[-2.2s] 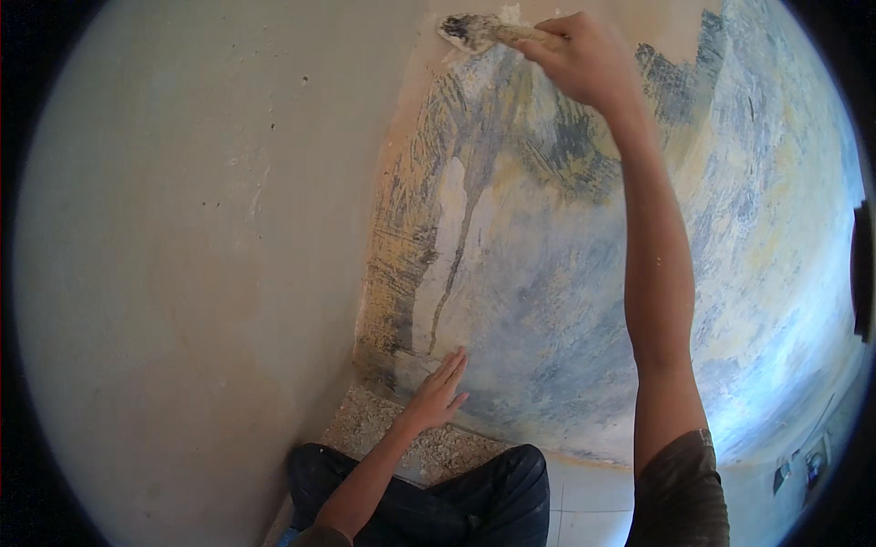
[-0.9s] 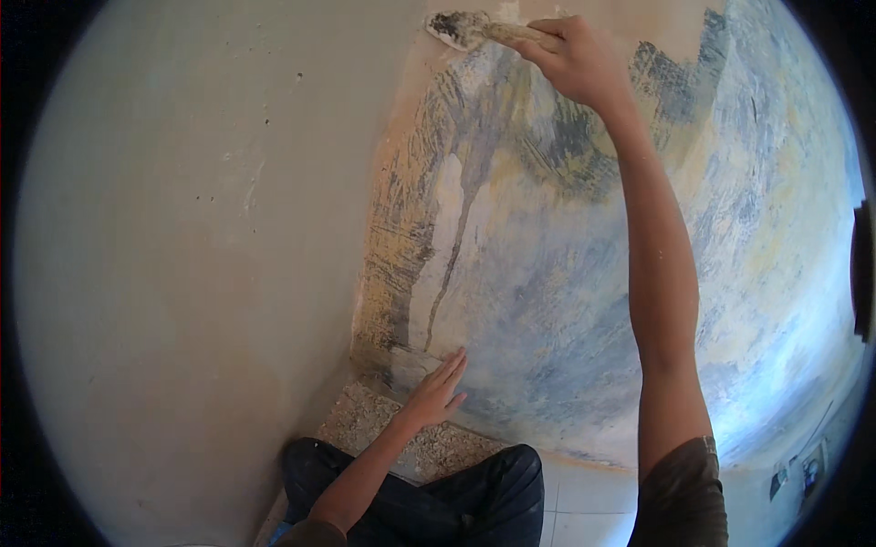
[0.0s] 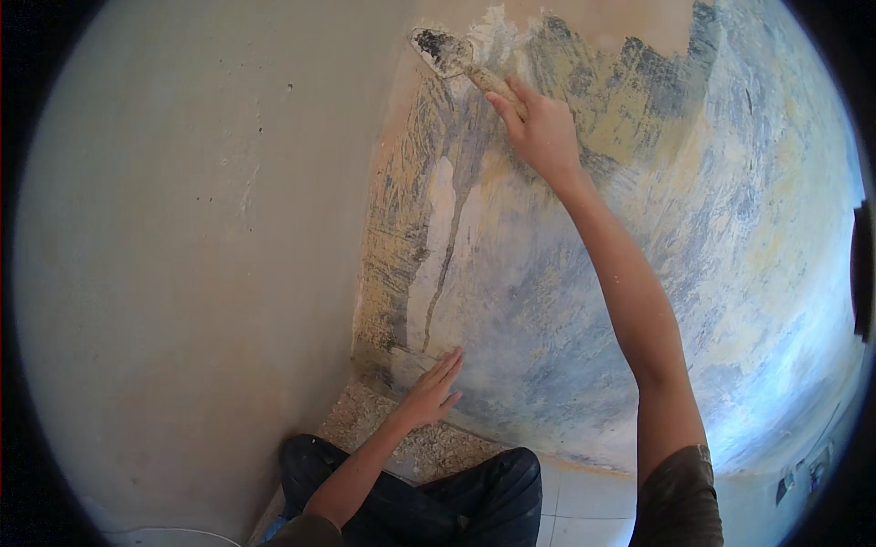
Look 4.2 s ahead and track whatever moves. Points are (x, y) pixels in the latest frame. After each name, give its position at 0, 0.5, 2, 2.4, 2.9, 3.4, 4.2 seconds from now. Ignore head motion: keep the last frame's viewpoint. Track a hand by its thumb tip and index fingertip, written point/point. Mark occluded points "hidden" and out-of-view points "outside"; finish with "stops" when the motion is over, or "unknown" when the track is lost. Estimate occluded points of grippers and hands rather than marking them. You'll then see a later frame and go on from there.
plaster-caked scraper with wooden handle: (474, 72) (466, 80) (428, 86) (415, 87) (431, 89) (425, 83) (479, 114)
right hand: (489, 97)/(509, 80) (479, 99)/(495, 101) (411, 128)/(447, 109) (397, 126)/(430, 114) (415, 131)/(452, 112) (415, 117)/(441, 110) (492, 140)/(512, 128)

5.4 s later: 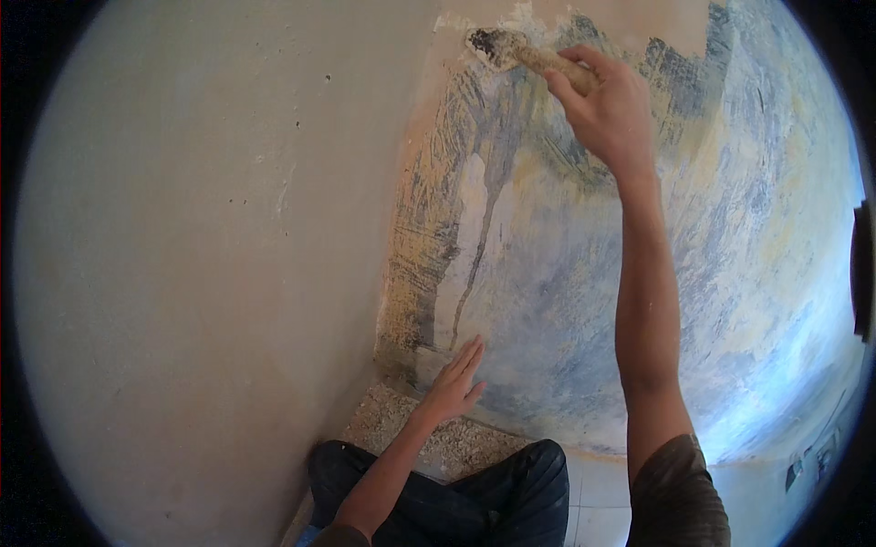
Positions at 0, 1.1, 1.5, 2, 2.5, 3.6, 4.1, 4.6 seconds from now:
plaster-caked scraper with wooden handle: (527, 56) (529, 24) (535, 27) (535, 33) (516, 29) (510, 20) (504, 26) (509, 29)
right hand: (554, 72)/(567, 57) (549, 16)/(578, 27) (557, 22)/(590, 27) (550, 36)/(576, 30) (527, 26)/(563, 34) (530, 11)/(565, 16) (519, 19)/(556, 26) (527, 21)/(567, 28)

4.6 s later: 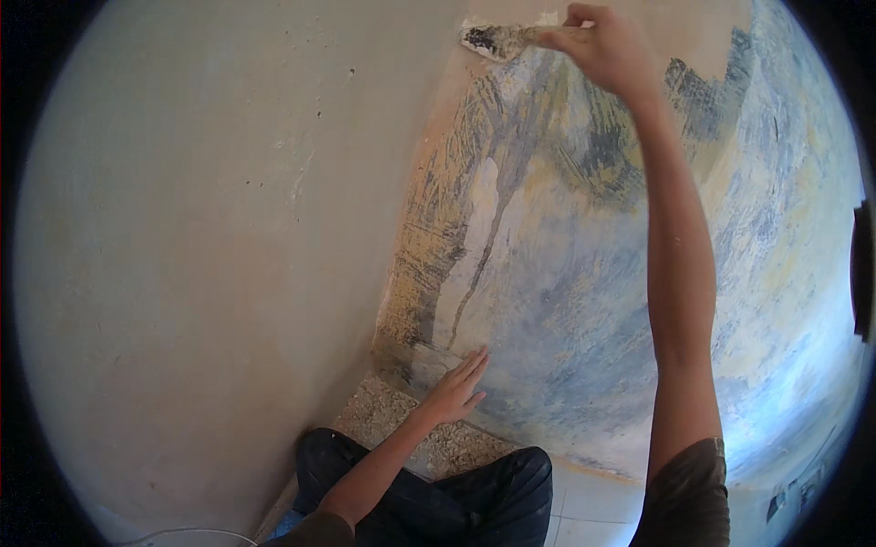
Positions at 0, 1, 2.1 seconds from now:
plaster-caked scraper with wooden handle: (526, 37) (544, 52) (524, 175)
right hand: (544, 30)/(583, 40) (560, 50)/(590, 46) (548, 229)/(566, 221)

